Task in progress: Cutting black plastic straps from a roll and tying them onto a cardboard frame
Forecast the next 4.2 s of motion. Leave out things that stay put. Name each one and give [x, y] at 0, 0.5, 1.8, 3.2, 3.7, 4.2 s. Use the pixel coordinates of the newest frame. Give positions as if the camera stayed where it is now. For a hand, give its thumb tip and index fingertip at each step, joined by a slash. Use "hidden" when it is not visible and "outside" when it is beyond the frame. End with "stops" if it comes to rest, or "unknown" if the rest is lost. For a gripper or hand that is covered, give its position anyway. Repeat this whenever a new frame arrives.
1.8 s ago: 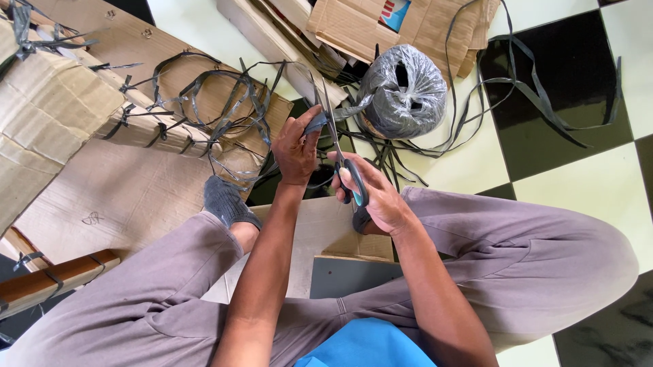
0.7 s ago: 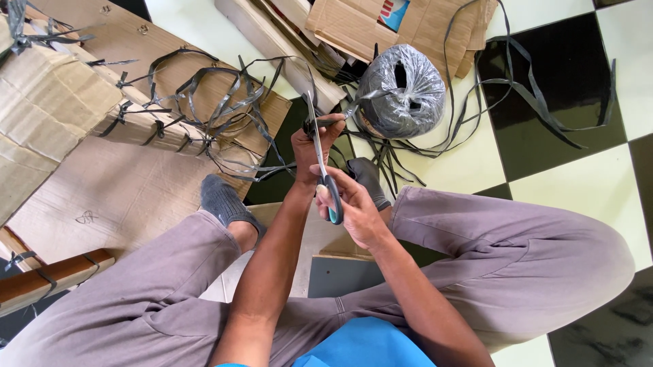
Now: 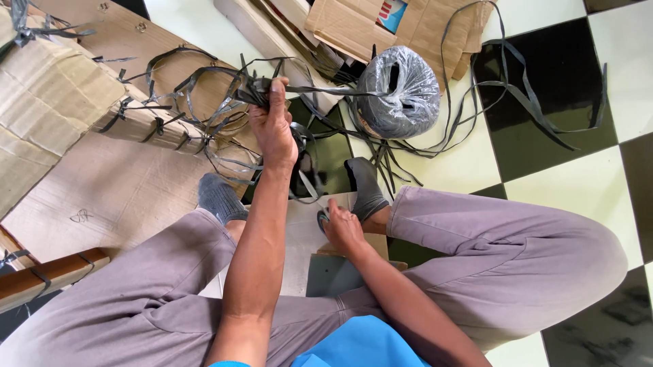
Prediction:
large bundle of black straps: [259, 95] [271, 93] [312, 91] [311, 69] [332, 104] [305, 80]
left hand: [275, 82]/[285, 81] [292, 87]/[304, 85] [318, 85]/[331, 101] [160, 65]/[175, 60] [296, 66]/[308, 89] [156, 72]/[188, 68]
right hand: [325, 220]/[331, 210] [325, 225]/[324, 218] [338, 124]/[340, 103] [427, 67]/[433, 98] [341, 128]/[360, 127] [400, 88]/[419, 105]

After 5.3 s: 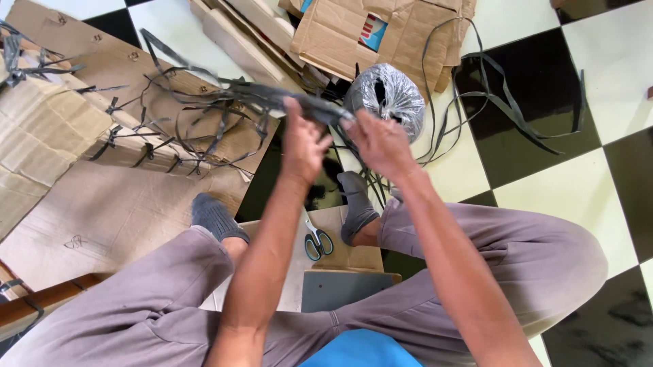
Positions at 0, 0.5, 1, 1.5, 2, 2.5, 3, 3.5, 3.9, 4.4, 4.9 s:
scissors with black and teal handles: [312, 230] [312, 230] [312, 230] [312, 230] [312, 230] [312, 230] [307, 233] [307, 229] [308, 226] [347, 212] [365, 207]
large bundle of black straps: [306, 105] [306, 122] [279, 128] [292, 137] [336, 138] [299, 128] [289, 132] [281, 128] [271, 123] [256, 120] [253, 119]
left hand: [284, 93]/[305, 103] [303, 108]/[318, 120] [204, 104]/[211, 110] [347, 153]/[364, 101] [345, 151]/[341, 142] [307, 131]/[317, 129] [304, 136]/[304, 124] [297, 131]/[295, 119] [282, 128]/[279, 123] [267, 120]/[267, 120] [266, 118]/[263, 120]
right hand: [347, 123]/[360, 136] [322, 146]/[334, 145] [342, 141]/[353, 148] [352, 147]/[361, 151] [371, 119]/[385, 133] [345, 157]/[345, 160] [316, 244]/[317, 227] [321, 246]/[317, 224] [320, 237]/[309, 222] [352, 229]/[350, 212] [374, 222]/[382, 212]

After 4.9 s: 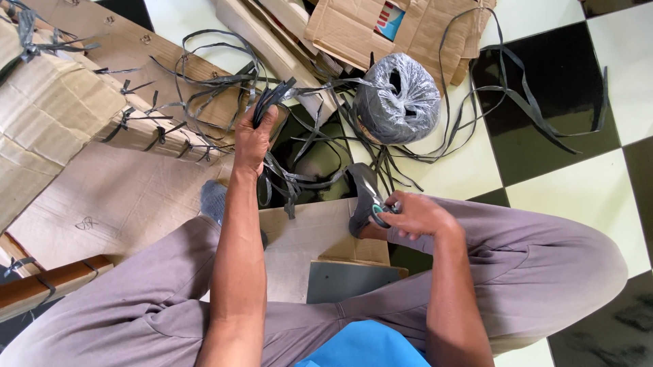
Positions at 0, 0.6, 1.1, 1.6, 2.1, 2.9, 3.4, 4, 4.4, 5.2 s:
scissors with black and teal handles: [374, 201] [339, 162] [334, 150] [329, 149] [329, 151] [314, 203] [321, 201] stops
plastic-wrapped roll of black strap: [398, 99] [398, 99] [398, 99] [398, 99] [398, 99] [398, 99] [398, 96] [393, 87] [392, 68] [396, 81]
large bundle of black straps: [263, 108] [286, 123] [289, 128] [285, 129] [282, 129] [243, 102] [298, 111] [312, 117] [307, 106] [255, 127]
left hand: [276, 107]/[273, 109] [290, 122]/[284, 137] [291, 125]/[284, 146] [288, 129]/[297, 133] [284, 126]/[281, 141] [246, 90]/[240, 87] [309, 107]/[305, 100] [317, 117]/[318, 114] [310, 110]/[311, 109] [132, 75]/[162, 76]
right hand: [382, 217]/[390, 207] [359, 188]/[343, 170] [351, 170]/[334, 152] [348, 168]/[335, 151] [349, 171]/[336, 154] [323, 217]/[323, 211] [388, 146]/[400, 112] [383, 140]/[388, 113] [385, 120]/[387, 90] [301, 176]/[307, 170]

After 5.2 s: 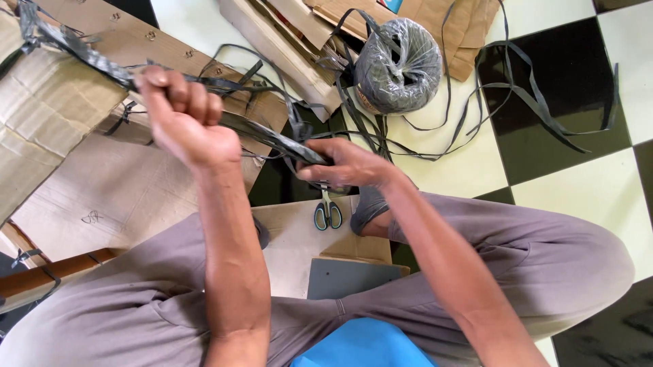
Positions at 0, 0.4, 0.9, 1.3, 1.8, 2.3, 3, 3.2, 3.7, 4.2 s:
large bundle of black straps: [255, 131] [297, 116] [412, 112] [471, 123] [527, 212] [469, 218] [437, 215] [437, 225] [439, 219] [465, 227]
small bunch of long black straps: [514, 90] [514, 90] [514, 90] [514, 90] [514, 90] [514, 90] [514, 90] [514, 90] [520, 118] [529, 118]
left hand: [135, 83]/[163, 84] [158, 78]/[173, 76] [391, 139]/[382, 144] [363, 149]/[347, 162] [436, 219]/[418, 218] [437, 226]/[428, 223] [386, 222]/[380, 219] [386, 228]/[380, 224] [395, 223]/[389, 218] [398, 229]/[399, 228]
right hand: [302, 178]/[308, 172] [382, 130]/[379, 141] [505, 13]/[491, 29] outside/[639, 59] outside [473, 232]/[501, 206] [459, 224]/[462, 206] [430, 192]/[432, 180] [444, 171]/[442, 176] [425, 189]/[423, 179]

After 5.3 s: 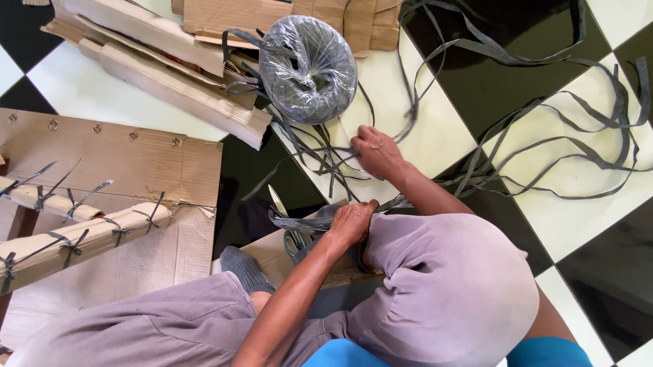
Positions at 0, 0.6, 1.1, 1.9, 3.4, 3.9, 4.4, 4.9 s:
large bundle of black straps: [449, 183] [419, 183] [433, 174] [433, 174] [395, 165] [372, 162] [387, 157] [391, 160]
small bunch of long black straps: [434, 56] [416, 113] [400, 87] [309, 156] [302, 126] stops
left hand: [366, 218]/[370, 211] [371, 205]/[370, 204] [386, 189]/[373, 160] [183, 146]/[212, 153] [262, 163]/[266, 161] [256, 164]/[260, 162] [263, 168]/[267, 165] [322, 190]/[317, 176]
right hand: [357, 148]/[355, 146] [361, 117]/[355, 113] [345, 87]/[341, 88] [376, 142]/[390, 133] [348, 175]/[344, 165] [336, 185]/[328, 174] [359, 108]/[349, 101] [356, 134]/[360, 132]

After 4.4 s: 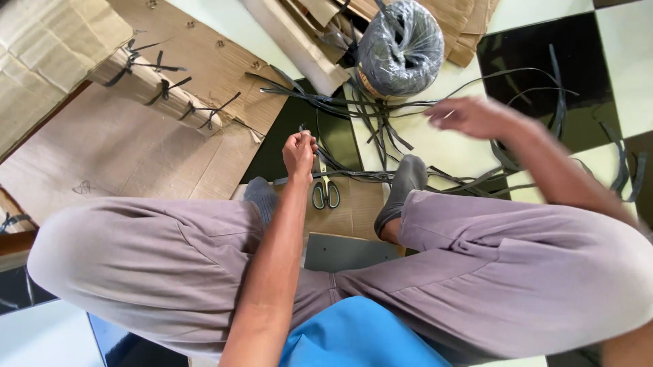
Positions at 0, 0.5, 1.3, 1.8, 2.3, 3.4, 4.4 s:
large bundle of black straps: [428, 178] [421, 183] [425, 185] [463, 196] stops
single black plastic strap: hidden hidden [349, 177] [375, 126] [357, 127] stops
left hand: [307, 135]/[309, 135] [346, 181]/[347, 167] [333, 172]/[338, 160] [347, 112]/[341, 113] [354, 118]/[350, 118] [367, 129]/[362, 119] [362, 130]/[356, 122]
right hand: [438, 125]/[428, 115] [412, 146]/[412, 146] [360, 173]/[357, 177] [381, 130]/[381, 134] [370, 130]/[371, 124] [370, 126]/[368, 125] [361, 139]/[363, 131]

